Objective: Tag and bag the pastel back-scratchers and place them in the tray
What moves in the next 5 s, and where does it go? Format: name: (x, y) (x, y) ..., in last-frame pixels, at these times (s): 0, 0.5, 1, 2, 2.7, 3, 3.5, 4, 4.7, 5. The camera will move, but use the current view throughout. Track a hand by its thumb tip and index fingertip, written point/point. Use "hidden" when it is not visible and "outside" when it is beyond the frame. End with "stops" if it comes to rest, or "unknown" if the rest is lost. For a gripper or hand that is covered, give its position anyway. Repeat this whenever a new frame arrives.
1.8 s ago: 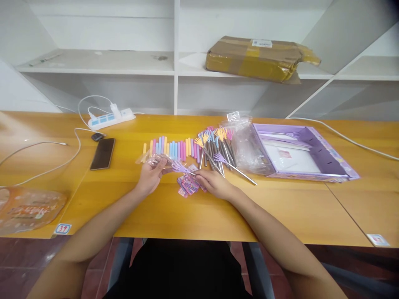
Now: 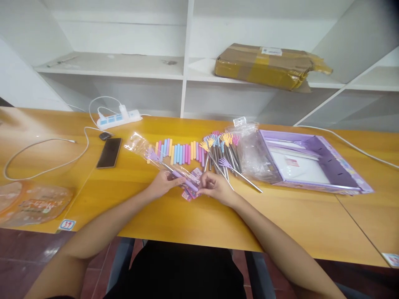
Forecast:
purple back-scratcher: (173, 171) (168, 166) (170, 167) (175, 171) (185, 181) (188, 203) (189, 218) (189, 230) (191, 234) (190, 234)
clear plastic sleeve bag: (159, 159) (163, 161) (166, 161) (170, 164) (182, 173) (189, 200) (189, 223) (189, 230) stops
left hand: (185, 178)/(184, 178) (184, 176)/(184, 176) (184, 173)/(182, 175) (195, 197)/(193, 194) (192, 208)/(195, 204) (185, 238)/(190, 233) (191, 195)/(192, 192) (186, 179)/(184, 178) (191, 193)/(192, 184) (186, 178)/(189, 180)
right hand: (196, 192)/(205, 187) (195, 201)/(195, 176) (200, 189)/(197, 188) (193, 193)/(199, 191) (204, 180)/(200, 183) (200, 183)/(192, 173) (190, 199)/(187, 194) (209, 173)/(213, 176) (204, 180)/(213, 185) (210, 172)/(213, 181)

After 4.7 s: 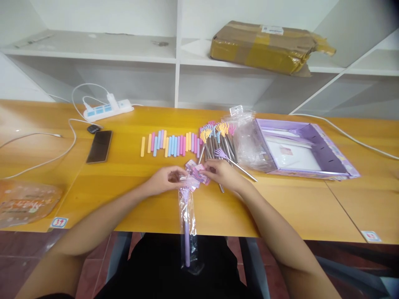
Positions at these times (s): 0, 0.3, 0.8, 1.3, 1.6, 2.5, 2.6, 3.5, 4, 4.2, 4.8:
pink paper tag: (199, 169) (199, 164) (192, 168) (191, 168) (191, 168) (189, 171) (188, 173) (185, 176) stops
left hand: (186, 186)/(187, 177) (181, 170)/(184, 173) (181, 171)/(183, 172) (182, 171)/(183, 171) (181, 172)/(184, 170) (183, 176)/(185, 172) (185, 180)/(186, 173) (178, 167)/(180, 171) stops
right hand: (199, 171)/(208, 176) (205, 163)/(208, 172) (197, 172)/(194, 171) (197, 171)/(193, 168) (196, 172)/(193, 164) (195, 174)/(190, 168) (195, 176)/(188, 170) (193, 183)/(183, 170) (194, 182)/(184, 172) (195, 182)/(185, 173) (196, 181)/(186, 169)

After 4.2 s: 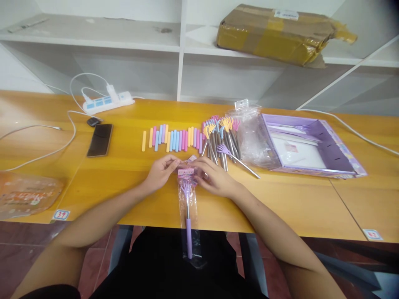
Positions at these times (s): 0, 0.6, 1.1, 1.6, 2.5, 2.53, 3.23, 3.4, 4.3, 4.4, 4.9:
purple back-scratcher: (188, 218) (188, 219) (188, 217) (189, 217) (190, 220) (191, 220) (344, 91) (381, 102) (296, 139) (293, 126) (293, 126)
clear plastic sleeve bag: (190, 216) (189, 216) (189, 216) (190, 216) (190, 220) (191, 220) (356, 82) (397, 91) (296, 139) (294, 126) (294, 126)
pink paper tag: (186, 173) (186, 173) (187, 170) (188, 170) (180, 184) (181, 184) outside outside hidden hidden hidden
left hand: (180, 161)/(181, 165) (180, 162)/(182, 165) (186, 174)/(187, 167) (187, 176)/(189, 167) (187, 196)/(194, 179) (187, 201)/(195, 181) (177, 164)/(183, 155) (178, 165)/(185, 158) (184, 171)/(189, 166) stops
right hand: (197, 177)/(187, 169) (198, 176)/(188, 165) (199, 180)/(194, 186) (196, 178)/(187, 176) (190, 207)/(192, 208) (189, 207)/(191, 208) (309, 110)/(313, 100) (353, 120)/(349, 110) (280, 140)/(278, 139) (284, 134)/(278, 138) (268, 135)/(270, 131)

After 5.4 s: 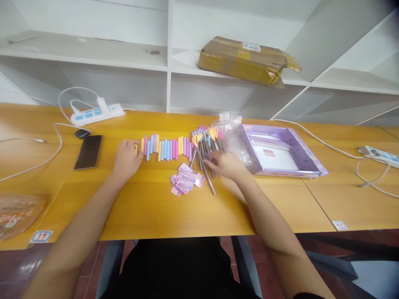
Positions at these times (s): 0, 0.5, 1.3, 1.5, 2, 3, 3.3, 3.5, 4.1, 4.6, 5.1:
yellow handle grip: (136, 149) (149, 158) (176, 174) (175, 173) (174, 174) (175, 177) (178, 180) (178, 181) (179, 183) (175, 177) hidden
yellow telescopic back-scratcher: (204, 166) (218, 169) (217, 155) (217, 156) (224, 159) (211, 166) (206, 172) (204, 174) (198, 177) (195, 171) (191, 187)
left hand: (141, 151)/(140, 147) (139, 153)/(138, 146) (173, 176)/(179, 173) (173, 175)/(179, 172) (170, 176)/(179, 168) (175, 179)/(178, 176) (177, 183)/(179, 182) (178, 184)/(180, 183) (179, 187)/(181, 187) (176, 180)/(178, 178) (171, 186)/(171, 186)
right hand: (207, 160)/(214, 163) (206, 159)/(213, 164) (218, 150)/(211, 156) (216, 152)/(209, 158) (213, 157)/(205, 162) (227, 152)/(218, 170) (217, 162)/(209, 177) (214, 165)/(207, 180) (208, 168)/(202, 183) (201, 163)/(199, 173) (195, 184)/(194, 185)

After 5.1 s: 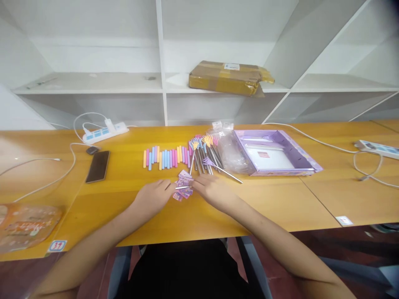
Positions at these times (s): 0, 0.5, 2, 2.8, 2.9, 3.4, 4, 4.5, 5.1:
yellow handle grip: hidden hidden (167, 200) (172, 206) (171, 207) (150, 199) (120, 203) (126, 198) (161, 201)
yellow telescopic back-scratcher: (185, 187) (183, 195) (201, 192) (187, 205) (186, 206) (188, 196) (203, 201) (202, 199) (199, 194)
left hand: (172, 192)/(172, 193) (131, 196)/(136, 196) (160, 205)/(164, 199) (167, 209)/(169, 207) (165, 210)/(169, 209) (143, 197)/(144, 201) (121, 199)/(119, 201) (125, 200)/(126, 197) (159, 205)/(162, 201)
right hand: (194, 188)/(193, 190) (234, 195)/(225, 194) (229, 190)/(224, 188) (201, 206)/(200, 210) (201, 205)/(198, 209) (230, 194)/(218, 191) (289, 203)/(280, 197) (283, 202)/(277, 196) (238, 195)/(230, 187)

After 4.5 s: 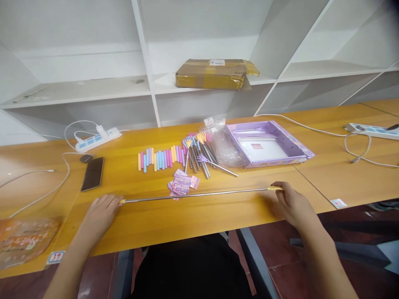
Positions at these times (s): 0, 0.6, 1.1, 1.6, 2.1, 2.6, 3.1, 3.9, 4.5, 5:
yellow handle grip: (122, 202) (158, 202) (172, 203) (171, 205) (121, 205) (147, 213) (116, 207) (133, 209) (173, 208) (172, 208)
yellow telescopic back-scratcher: (198, 195) (195, 191) (186, 198) (186, 200) (149, 192) (181, 210) (196, 196) (197, 196) (187, 205) (187, 205)
left hand: (121, 204)/(123, 201) (155, 205)/(158, 201) (172, 205)/(171, 207) (173, 206)/(169, 209) (123, 206)/(121, 210) (145, 213)/(139, 219) (115, 209)/(112, 215) (132, 212)/(135, 207) (172, 209)/(172, 207) (172, 210)/(169, 211)
right hand: (277, 190)/(272, 185) (233, 187)/(225, 181) (204, 198)/(198, 193) (204, 198)/(201, 197) (266, 179)/(262, 176) (221, 205)/(212, 204) (276, 187)/(266, 183) (260, 188)/(255, 182) (202, 202)/(201, 202) (201, 202)/(203, 206)

